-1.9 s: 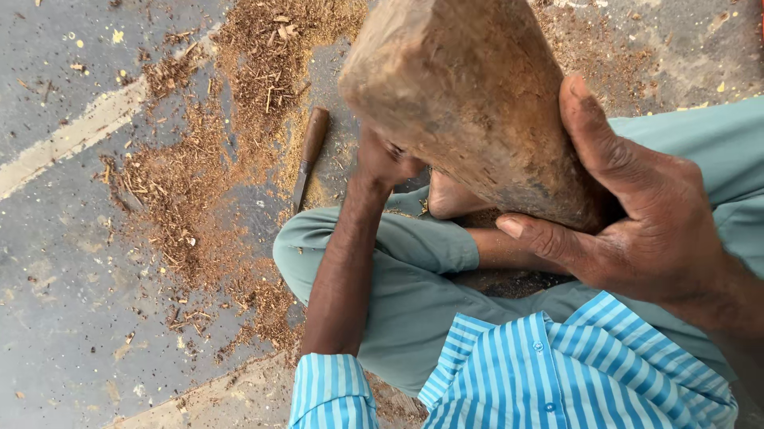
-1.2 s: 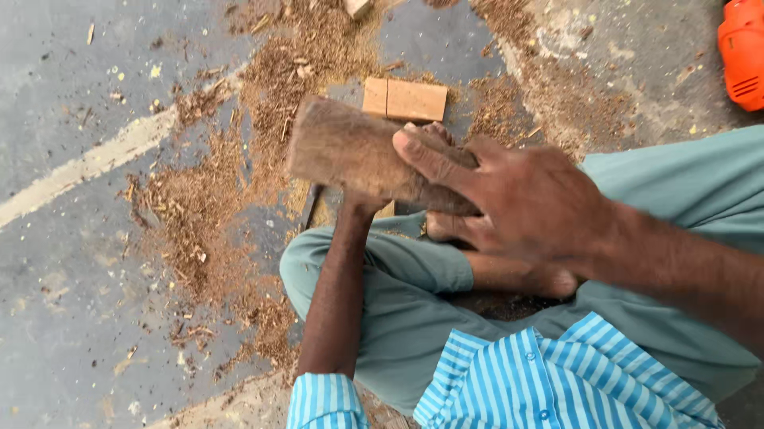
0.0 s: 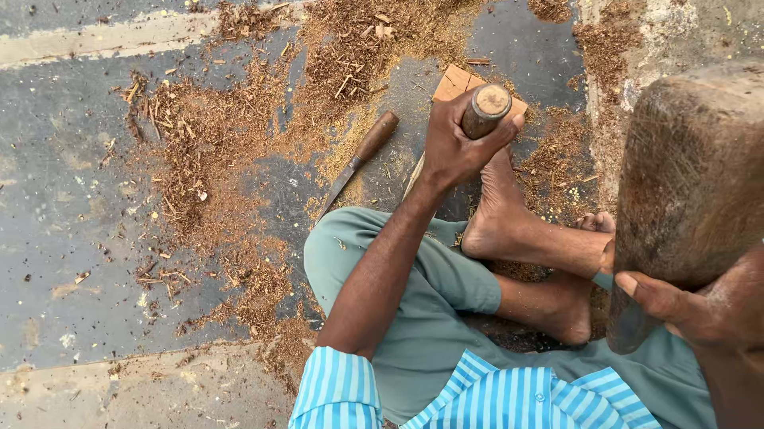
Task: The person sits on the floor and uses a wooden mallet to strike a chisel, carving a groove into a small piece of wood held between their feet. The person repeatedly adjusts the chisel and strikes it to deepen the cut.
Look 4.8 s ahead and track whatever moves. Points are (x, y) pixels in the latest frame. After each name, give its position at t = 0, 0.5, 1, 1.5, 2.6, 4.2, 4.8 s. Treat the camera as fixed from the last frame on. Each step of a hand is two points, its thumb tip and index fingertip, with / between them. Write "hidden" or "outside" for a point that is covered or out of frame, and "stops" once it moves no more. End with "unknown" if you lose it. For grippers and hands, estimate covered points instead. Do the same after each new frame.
large wooden mallet: (680, 203) (717, 148) (565, 132) (696, 193) (580, 127) hidden hidden
wide chisel with blue blade: (483, 114) (457, 149) (453, 137) (449, 124) (475, 158) (480, 143) (307, 128)
left hand: (518, 122)/(505, 121) (481, 155)/(470, 154) (506, 168)/(502, 138) (516, 138)/(507, 116) (515, 167)/(509, 143) (496, 126)/(485, 97) (374, 97)/(364, 71)
right hand: (625, 270)/(666, 181) (598, 221)/(650, 141) (567, 204)/(616, 64) (642, 252)/(754, 147) (610, 190)/(648, 109) unknown

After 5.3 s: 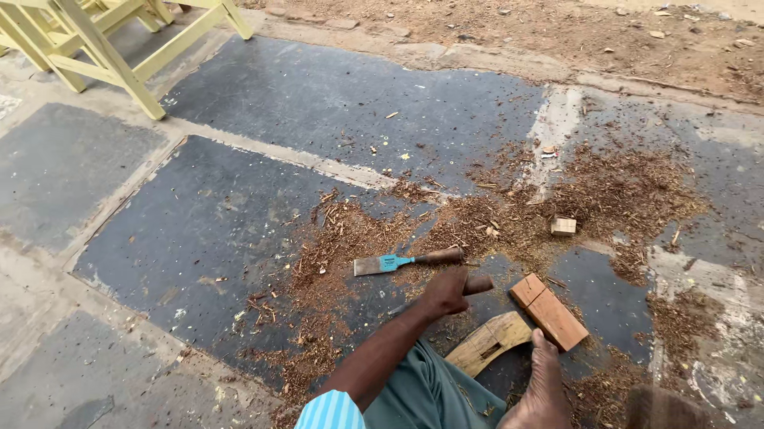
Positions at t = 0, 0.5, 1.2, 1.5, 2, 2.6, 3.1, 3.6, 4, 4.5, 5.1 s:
large wooden mallet: (668, 411) outside outside outside (595, 373) outside outside (697, 349) (655, 339) (679, 337) outside
narrow dark chisel with wooden handle: (460, 290) (521, 301) (502, 297) (511, 342) (523, 310) (538, 268) (497, 299) (569, 297) (562, 300) (567, 301) (558, 285)
left hand: (468, 302)/(472, 279) (553, 316)/(537, 308) (539, 320)/(539, 308) (547, 371)/(545, 356) (565, 357)/(572, 327) (566, 307)/(557, 287) (549, 329)/(539, 322) (598, 319)/(596, 308) (597, 332)/(599, 313) (586, 337)/(587, 322) (583, 313)/(575, 313)
right hand: (536, 371)/(549, 366) outside outside outside/(678, 420) outside/(635, 361) outside outside (663, 398)/(728, 332) (669, 391)/(711, 316) (660, 380)/(691, 301) outside

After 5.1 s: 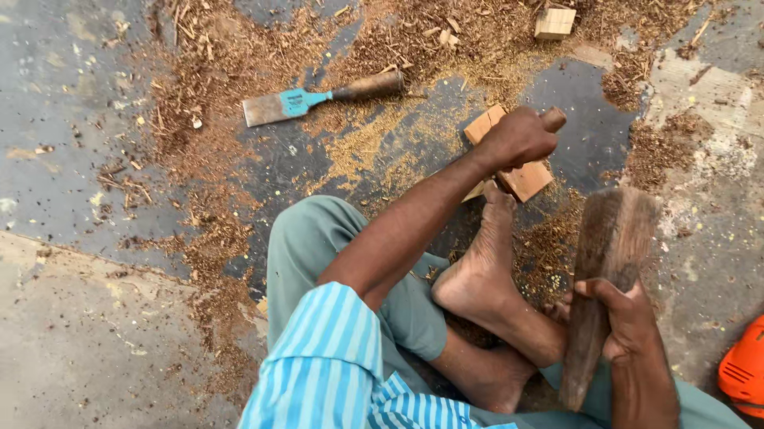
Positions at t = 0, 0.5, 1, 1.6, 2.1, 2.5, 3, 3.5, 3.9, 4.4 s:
large wooden mallet: (603, 274) (602, 288) (635, 292) (618, 299) (619, 299) (541, 237) (592, 281) (444, 346) (382, 393) (406, 347)
narrow dark chisel with wooden handle: (537, 129) (466, 141) (471, 156) (466, 166) (459, 167) (438, 205) (457, 212) (390, 238) (399, 258) (401, 251)
left hand: (550, 145)/(540, 144) (500, 155)/(490, 150) (487, 171)/(473, 167) (497, 181)/(484, 176) (489, 194)/(478, 187) (481, 222)/(477, 205) (488, 216)/(477, 211) (405, 241)/(390, 235) (416, 267)/(407, 258) (422, 271)/(411, 256)
right hand: (585, 285)/(593, 265) (572, 305)/(587, 277) (579, 330)/(623, 273) (567, 335)/(605, 285) (564, 338)/(607, 284) (528, 289)/(574, 200) (552, 320)/(643, 251) (443, 414)/(498, 342) (438, 423)/(429, 394) (434, 400)/(380, 365)

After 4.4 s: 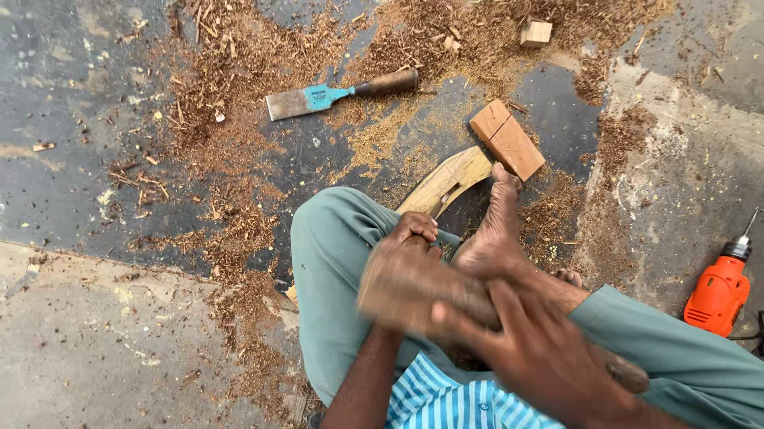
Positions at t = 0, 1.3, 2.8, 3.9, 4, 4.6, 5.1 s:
large wooden mallet: (454, 304) (466, 324) (436, 324) (425, 344) (429, 321) (447, 294) (509, 272)
left hand: (441, 250)/(431, 236) (462, 231)/(443, 216) (452, 247)/(441, 237) (439, 243)/(427, 237) (434, 249)/(421, 241) (432, 233)/(414, 219) (484, 202)/(477, 192)
right hand: (482, 350)/(437, 319) (495, 371)/(502, 320) (477, 352)/(430, 325) (457, 373)/(411, 351) (457, 350)/(407, 322) (447, 326)/(397, 301) (521, 339)/(545, 272)

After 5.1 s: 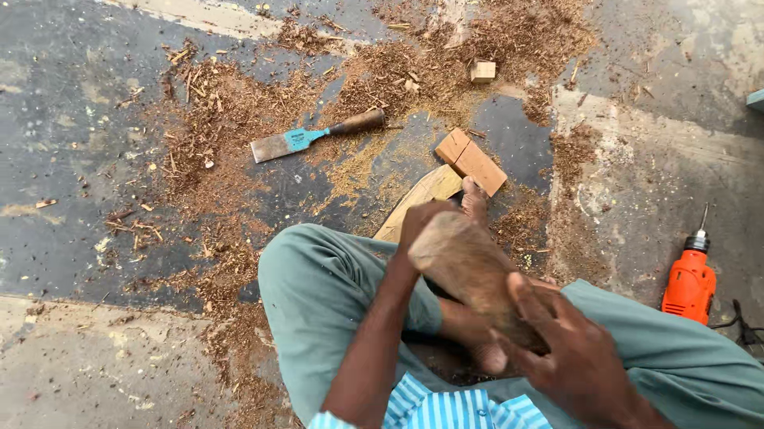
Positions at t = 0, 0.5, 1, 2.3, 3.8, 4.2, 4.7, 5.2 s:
large wooden mallet: (483, 280) (425, 329) (419, 338) (664, 233) (548, 279) (576, 278) (539, 229) (579, 283)
narrow dark chisel with wooden handle: (393, 247) (386, 253) (393, 245) (456, 219) (462, 150) (461, 161) (478, 193) (450, 160)
left hand: (457, 220)/(450, 212) (404, 249)/(395, 247) (410, 247)/(396, 245) (471, 210)/(460, 207) (477, 170)/(479, 150) (486, 180)/(479, 176) (504, 198)/(502, 181) (507, 147)/(494, 156)
right hand: (503, 344)/(514, 275) (452, 356)/(410, 333) (451, 341)/(405, 318) (576, 286)/(666, 212) (539, 283)/(570, 259) (564, 283)/(590, 251) (542, 280)/(593, 207) (562, 296)/(605, 267)

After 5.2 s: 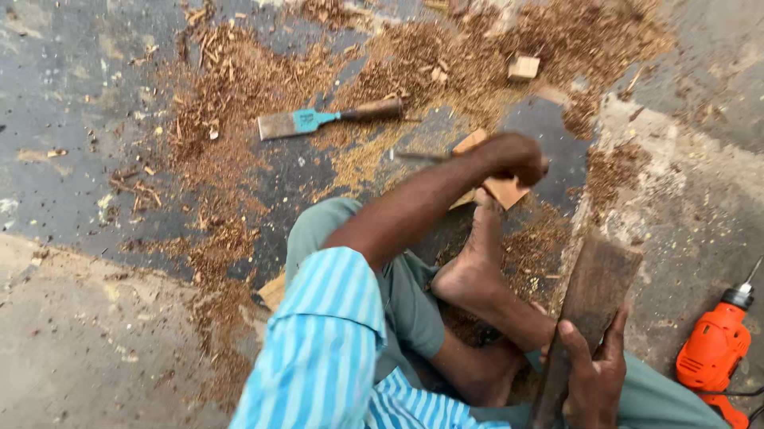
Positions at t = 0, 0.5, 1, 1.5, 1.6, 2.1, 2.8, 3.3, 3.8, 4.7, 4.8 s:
large wooden mallet: (587, 316) (565, 312) (644, 274) (569, 217) (567, 236) (553, 282) (555, 283) (558, 264) (562, 281) stops
narrow dark chisel with wooden handle: (472, 160) (464, 164) (530, 155) (519, 162) (532, 158) (494, 145) (517, 161) (550, 168) (618, 258) (586, 258) (587, 260)
curved pale wood piece with slot: (460, 200) (460, 200) (460, 200) (460, 200) (460, 200) (460, 200) (460, 200) (460, 200) (380, 202) (339, 212) (328, 207)
left hand: (537, 155)/(520, 163) (502, 172)/(488, 165) (535, 178)/(531, 170) (534, 176)/(524, 177) (555, 162)/(539, 170) (525, 154)/(515, 149) (522, 171)/(516, 169) (605, 142)/(581, 152) (308, 240)/(317, 241) (301, 278)/(319, 284) (297, 278)/(307, 281)
right hand: (564, 328)/(620, 305) (548, 321)/(593, 297) (624, 292)/(653, 268) (562, 228)/(589, 196) (557, 245)/(574, 221) (550, 268)/(556, 257) (553, 271)/(553, 263) (529, 262)/(554, 244) (593, 263)/(592, 265) (566, 270)/(561, 268) (567, 274)/(562, 270)

